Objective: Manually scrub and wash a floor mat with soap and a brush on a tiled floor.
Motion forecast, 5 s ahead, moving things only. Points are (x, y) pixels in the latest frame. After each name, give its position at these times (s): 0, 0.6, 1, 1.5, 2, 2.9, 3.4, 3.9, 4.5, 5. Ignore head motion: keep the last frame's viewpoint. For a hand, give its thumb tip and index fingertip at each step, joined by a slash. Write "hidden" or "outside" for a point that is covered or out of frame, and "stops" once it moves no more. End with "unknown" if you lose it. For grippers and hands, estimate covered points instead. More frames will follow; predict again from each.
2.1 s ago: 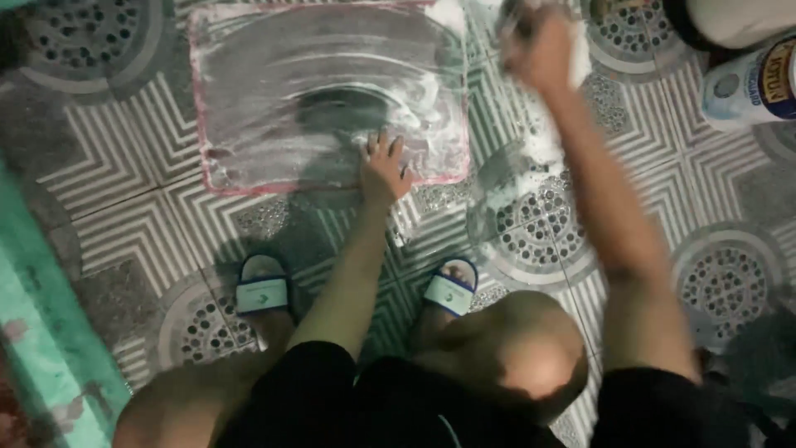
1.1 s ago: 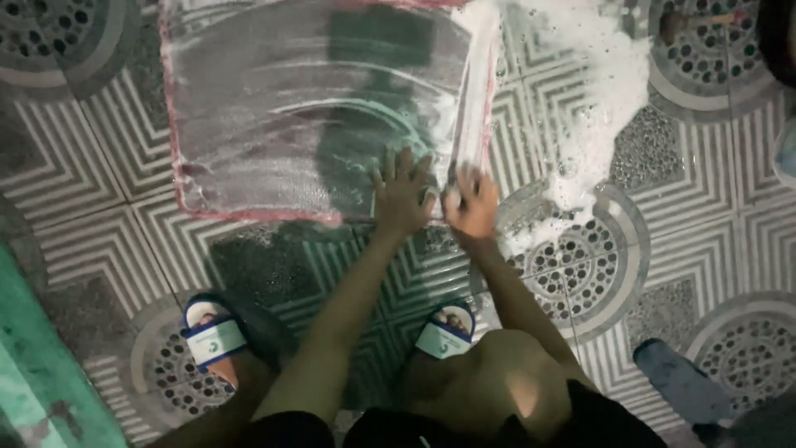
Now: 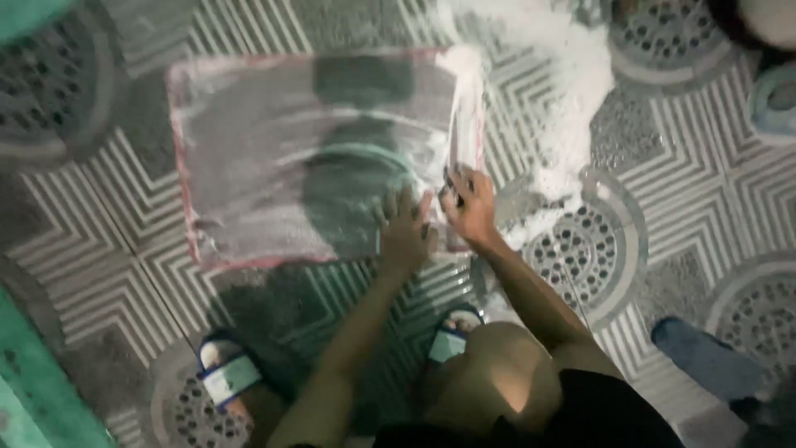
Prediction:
small dark scrub brush: (456, 188) (458, 227) (449, 91) (453, 216) (449, 129) (441, 151) (428, 104) (423, 204) (437, 205) (441, 77)
left hand: (434, 230)/(426, 191) (440, 228)/(428, 190) (435, 219)/(424, 180) (434, 214)/(423, 178) (432, 213)/(420, 181) (431, 212)/(420, 178) (430, 219)/(417, 191) (394, 218)/(369, 189) (429, 217)/(401, 188) (445, 203)/(436, 168)
right hand: (447, 189)/(452, 167) (450, 226)/(454, 206) (438, 101)/(443, 84) (442, 214)/(444, 196) (438, 126)/(440, 107) (432, 155)/(435, 131) (418, 117)/(420, 105) (415, 199)/(417, 180) (428, 200)/(426, 187) (433, 90)/(436, 63)

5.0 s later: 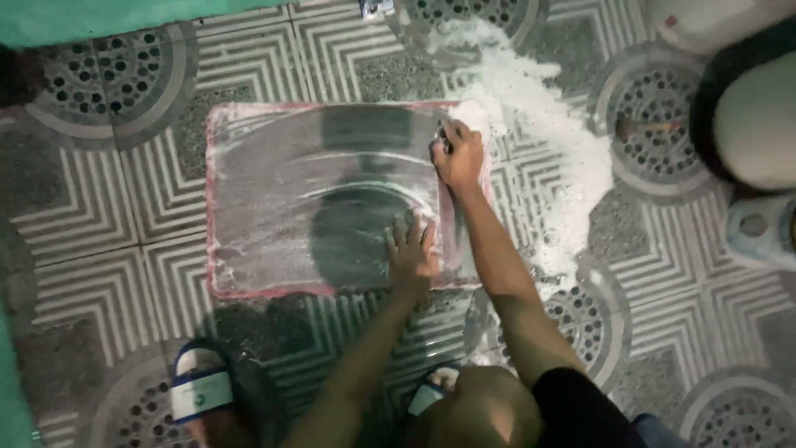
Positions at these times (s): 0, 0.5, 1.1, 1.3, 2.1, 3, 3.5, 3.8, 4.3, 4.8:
small dark scrub brush: (445, 139) (453, 246) (454, 240) (454, 243) (468, 174) (471, 185) (474, 167) (474, 207) (458, 155) (438, 253)
left hand: (436, 252)/(431, 218) (440, 254)/(430, 221) (434, 214)/(429, 184) (439, 201)/(432, 169) (425, 218)/(413, 186) (414, 260)/(407, 223) (415, 249)/(410, 214) (419, 253)/(412, 214) (418, 238)/(412, 207) (421, 240)/(420, 210)
right hand: (437, 150)/(442, 127) (446, 251)/(450, 227) (448, 240)/(450, 215) (446, 243)/(448, 223) (458, 173)/(468, 155) (464, 186)/(477, 173) (467, 168)/(479, 158) (470, 202)/(481, 189) (452, 154)/(462, 143) (434, 242)/(446, 228)

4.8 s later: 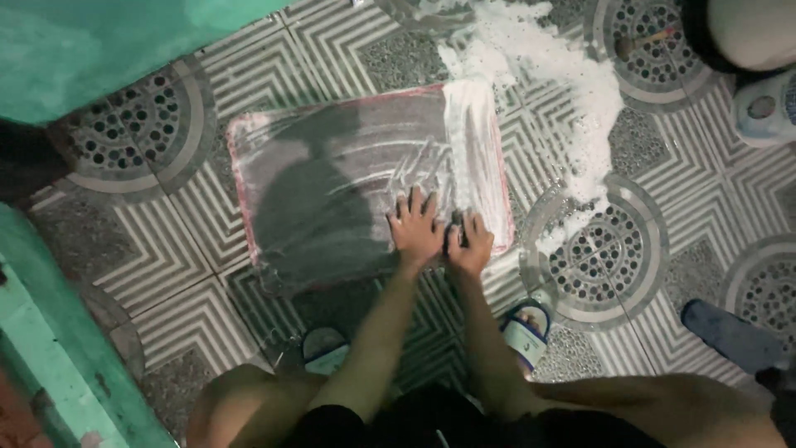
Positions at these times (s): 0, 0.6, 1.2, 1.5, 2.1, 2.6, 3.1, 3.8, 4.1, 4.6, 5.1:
small dark scrub brush: (460, 230) (441, 159) (442, 97) (464, 188) (441, 95) (464, 202) (475, 171) (440, 76) (490, 211) (431, 83) (475, 235)
right hand: (453, 220)/(463, 205) (439, 153)/(443, 139) (438, 99)/(441, 88) (457, 178)/(467, 164) (434, 96)/(439, 85) (457, 196)/(467, 183) (470, 169)/(476, 157) (432, 84)/(434, 70) (478, 201)/(489, 184) (424, 86)/(428, 71) (467, 233)/(474, 217)

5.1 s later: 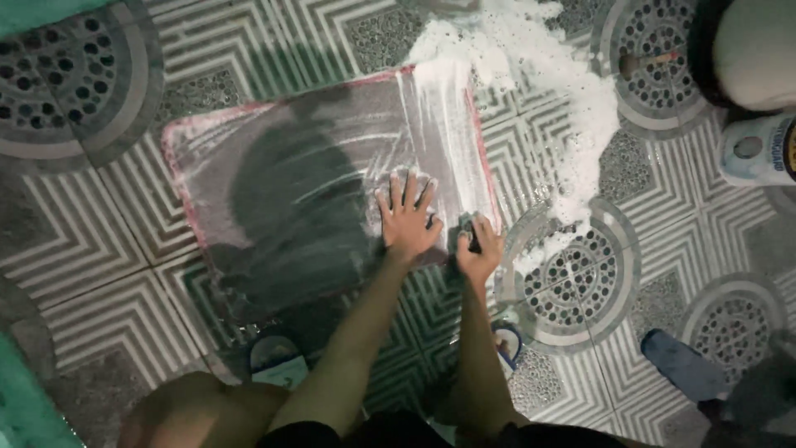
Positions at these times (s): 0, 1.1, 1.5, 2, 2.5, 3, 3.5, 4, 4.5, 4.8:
small dark scrub brush: (471, 233) (466, 193) (462, 216) (430, 241) (449, 118) (422, 249) (441, 117) (422, 179) (420, 223) (418, 200)
gray floor mat with red trim: (336, 189) (336, 189) (375, 163) (355, 157) (347, 164) stops
left hand: (437, 217)/(431, 180) (433, 175)/(432, 139) (360, 261)/(382, 230) (360, 254)/(380, 219) (396, 236)/(408, 198) (399, 241)/(411, 198) (399, 237)/(406, 188) (399, 240)/(399, 186) (397, 235)/(398, 186) (394, 231)/(395, 185)
right hand: (464, 230)/(473, 214) (458, 188)/(470, 172) (447, 217)/(467, 195) (423, 245)/(443, 225) (444, 125)/(457, 101) (422, 249)/(433, 225) (435, 124)/(448, 99) (419, 181)/(426, 157) (417, 221)/(427, 197) (413, 204)/(423, 180)

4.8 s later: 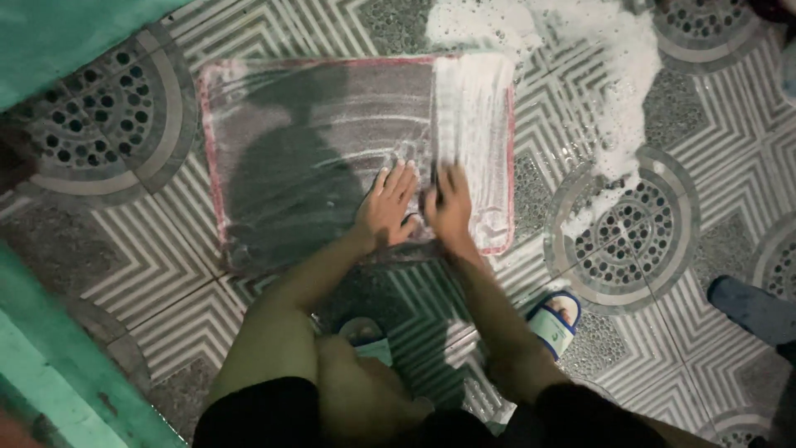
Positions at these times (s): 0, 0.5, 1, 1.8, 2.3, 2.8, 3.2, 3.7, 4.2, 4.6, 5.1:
small dark scrub brush: (438, 187) (434, 168) (417, 112) (421, 143) (428, 201) (405, 100) (421, 165) (408, 151) (406, 161) (416, 204) (395, 119)
left hand: (417, 222)/(413, 175) (415, 214)/(410, 171) (409, 212)/(402, 165) (406, 213)/(403, 166) (400, 205)/(391, 165) (397, 208)/(393, 164) (397, 208)/(394, 164) (392, 213)/(386, 164) (392, 211)/(380, 166) (397, 209)/(375, 163) (393, 211)/(373, 164)
right hand: (433, 191)/(440, 165) (432, 174)/(439, 146) (415, 112)/(417, 88) (418, 147)/(420, 123) (426, 197)/(429, 173) (402, 109)/(404, 82) (420, 167)/(423, 140) (404, 156)/(405, 130) (405, 164)/(406, 137) (415, 201)/(415, 176) (392, 119)/(393, 92)

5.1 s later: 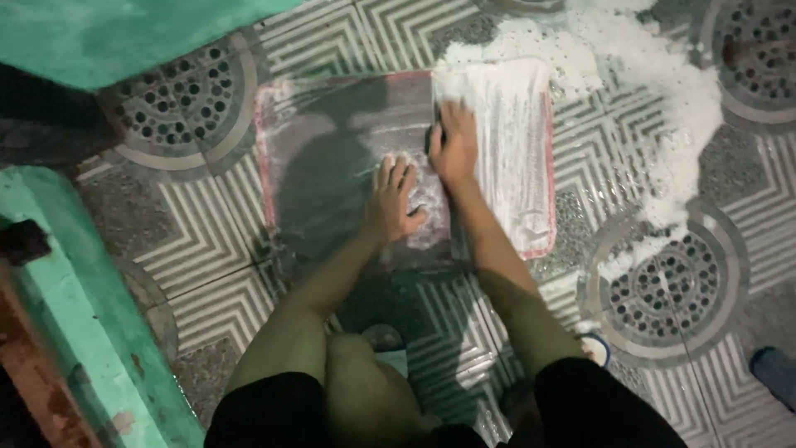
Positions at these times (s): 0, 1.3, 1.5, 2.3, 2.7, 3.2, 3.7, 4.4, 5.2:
small dark scrub brush: (442, 127) (443, 250) (436, 200) (443, 244) (434, 102) (459, 222) (447, 84) (460, 198) (479, 236)
left hand: (424, 213)/(413, 165) (421, 206)/(417, 169) (420, 205)/(416, 168) (419, 202)/(416, 167) (418, 206)/(412, 166) (424, 208)/(417, 170) (418, 210)/(415, 170) (423, 209)/(417, 169) (433, 208)/(431, 165)
right hand: (439, 127)/(443, 101) (440, 249)/(444, 226) (430, 200)/(433, 176) (444, 244)/(447, 222) (432, 102)/(437, 76) (456, 224)/(460, 201) (443, 93)/(445, 67) (459, 200)/(462, 176) (477, 237)/(482, 213)

